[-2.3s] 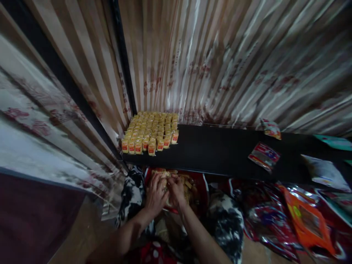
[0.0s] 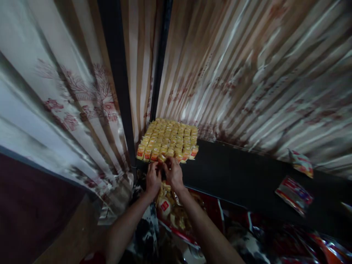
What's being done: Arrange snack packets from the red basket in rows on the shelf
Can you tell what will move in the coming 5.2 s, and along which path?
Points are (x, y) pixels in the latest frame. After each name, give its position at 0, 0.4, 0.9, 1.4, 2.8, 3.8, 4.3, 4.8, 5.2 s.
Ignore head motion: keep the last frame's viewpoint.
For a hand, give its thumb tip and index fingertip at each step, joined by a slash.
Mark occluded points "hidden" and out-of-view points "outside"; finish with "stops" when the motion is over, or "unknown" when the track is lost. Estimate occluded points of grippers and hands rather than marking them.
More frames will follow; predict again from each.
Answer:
left hand: (158, 169)/(160, 164) (160, 167)/(159, 162) (162, 165)/(159, 162) (163, 164)/(163, 166) (163, 163)/(162, 164) (167, 190)/(169, 189) (162, 196)/(163, 192) (171, 195)/(175, 195) (173, 199)/(173, 191)
right hand: (165, 163)/(164, 159) (171, 167)/(171, 159) (172, 162)/(172, 159) (173, 160)/(173, 158) (172, 171)/(168, 166) (174, 192)/(169, 189) unknown

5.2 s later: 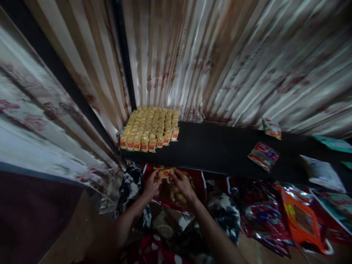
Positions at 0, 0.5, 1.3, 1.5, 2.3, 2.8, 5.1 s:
yellow snack packet with red label: (165, 173) (163, 170) (163, 144) (161, 143) (160, 143) stops
left hand: (159, 178)/(160, 171) (158, 170)/(157, 166) (157, 157)/(159, 151) (156, 157)/(159, 152) (156, 156)/(159, 148) (156, 157)/(158, 148) (152, 186)/(156, 180)
right hand: (171, 172)/(169, 172) (170, 171)/(168, 171) (164, 149)/(165, 146) (163, 147)/(164, 144) (163, 146)/(162, 142) (162, 147)/(163, 145) unknown

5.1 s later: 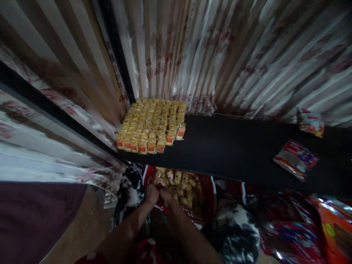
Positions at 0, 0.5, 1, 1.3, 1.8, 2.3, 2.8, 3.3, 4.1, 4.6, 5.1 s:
yellow snack packet with red label: hidden hidden (163, 178) (167, 179) (167, 179) (173, 175) (174, 147) (171, 143) (171, 140) stops
left hand: (154, 189)/(159, 182) (156, 187)/(158, 182) (155, 179)/(158, 176) (162, 180)/(160, 177) (165, 177)/(163, 173) (174, 177)/(172, 169) (166, 166)/(171, 157) (165, 160)/(171, 151) stops

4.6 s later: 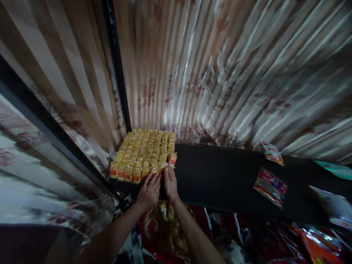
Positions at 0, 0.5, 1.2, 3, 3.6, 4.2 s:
yellow snack packet with red label: hidden hidden hidden (176, 217) (175, 216) (173, 191)
left hand: (159, 188)/(163, 180) (159, 188)/(162, 180) (158, 190)/(162, 181) (169, 215)/(167, 212) (171, 219)/(169, 217) (170, 200)/(168, 199)
right hand: (167, 168)/(165, 163) (165, 169)/(164, 164) (168, 177)/(169, 170) unknown

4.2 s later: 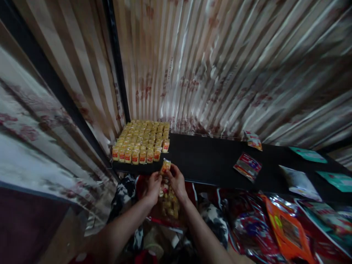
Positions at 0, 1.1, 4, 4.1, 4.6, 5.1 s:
yellow snack packet with red label: (166, 167) (157, 156) stops
yellow snack packet with red label: hidden hidden (166, 186) (167, 185) (172, 170) (168, 153)
left hand: (163, 174)/(162, 174) (153, 166)/(157, 162) (167, 185)/(165, 183) (167, 184)/(164, 182) (171, 177)/(171, 175) (170, 171)/(172, 165)
right hand: (167, 170)/(168, 164) (159, 161)/(160, 155) (171, 194)/(168, 193) (173, 193)/(171, 190) (179, 173)/(179, 169) (172, 153)/(171, 149)

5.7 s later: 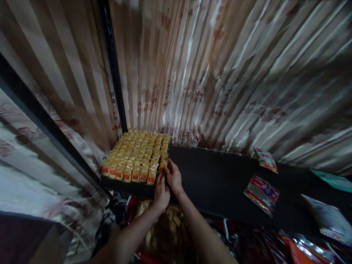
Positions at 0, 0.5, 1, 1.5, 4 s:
left hand: (166, 188)/(167, 172) (166, 185)/(165, 172) (165, 186)/(165, 173) (165, 190)/(169, 178) (155, 213)/(154, 212)
right hand: (167, 168)/(168, 159) (165, 168)/(165, 161) (164, 168)/(164, 163) (169, 176)/(169, 172) (169, 220)/(165, 215)

